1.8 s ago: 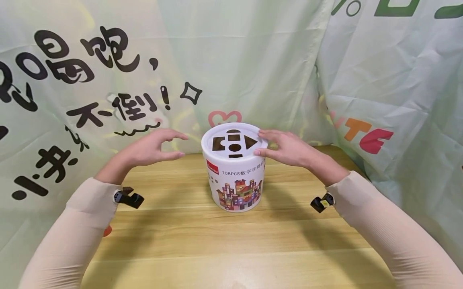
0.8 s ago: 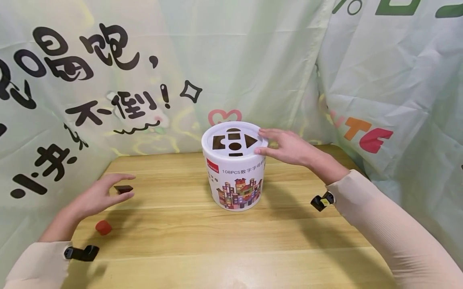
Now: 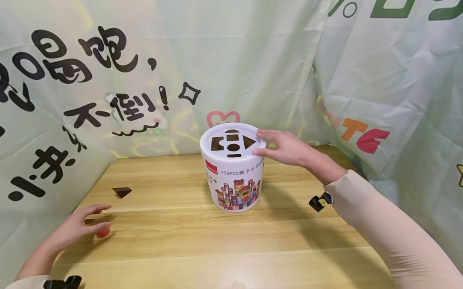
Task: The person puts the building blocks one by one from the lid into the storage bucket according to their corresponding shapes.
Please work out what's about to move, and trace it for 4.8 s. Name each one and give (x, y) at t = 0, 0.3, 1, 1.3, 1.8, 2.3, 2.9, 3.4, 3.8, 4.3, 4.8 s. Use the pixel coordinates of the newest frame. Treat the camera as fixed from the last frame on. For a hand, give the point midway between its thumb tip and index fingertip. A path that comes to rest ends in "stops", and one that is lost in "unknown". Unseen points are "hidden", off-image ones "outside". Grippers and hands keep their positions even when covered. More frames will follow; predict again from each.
red cylinder block: (103, 231) (102, 230) (102, 228) (107, 218) (123, 200) (142, 181) (170, 160) (193, 146) (212, 139) (230, 139) (235, 143)
left hand: (112, 215) (112, 223) (110, 228) (115, 218) (131, 200) (150, 182) (179, 161) (204, 148) (221, 140) (237, 139) (240, 145)

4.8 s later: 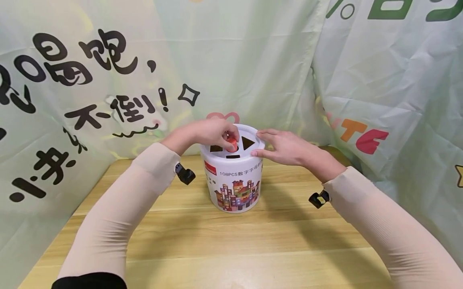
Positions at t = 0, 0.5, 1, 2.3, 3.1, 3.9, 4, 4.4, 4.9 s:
left hand: (239, 146) (237, 144) (214, 142) (145, 174) (132, 193) (123, 197) (123, 197) (126, 198) (124, 193)

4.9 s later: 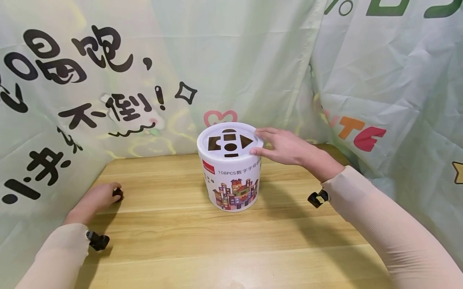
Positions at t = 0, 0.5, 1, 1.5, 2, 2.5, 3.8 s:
dark brown triangular block: (117, 193) (126, 192) (141, 177) (156, 165) (169, 156) (188, 140) (243, 130)
left hand: (121, 193) (127, 191) (143, 176) (158, 165) (172, 155) (191, 138) (249, 131)

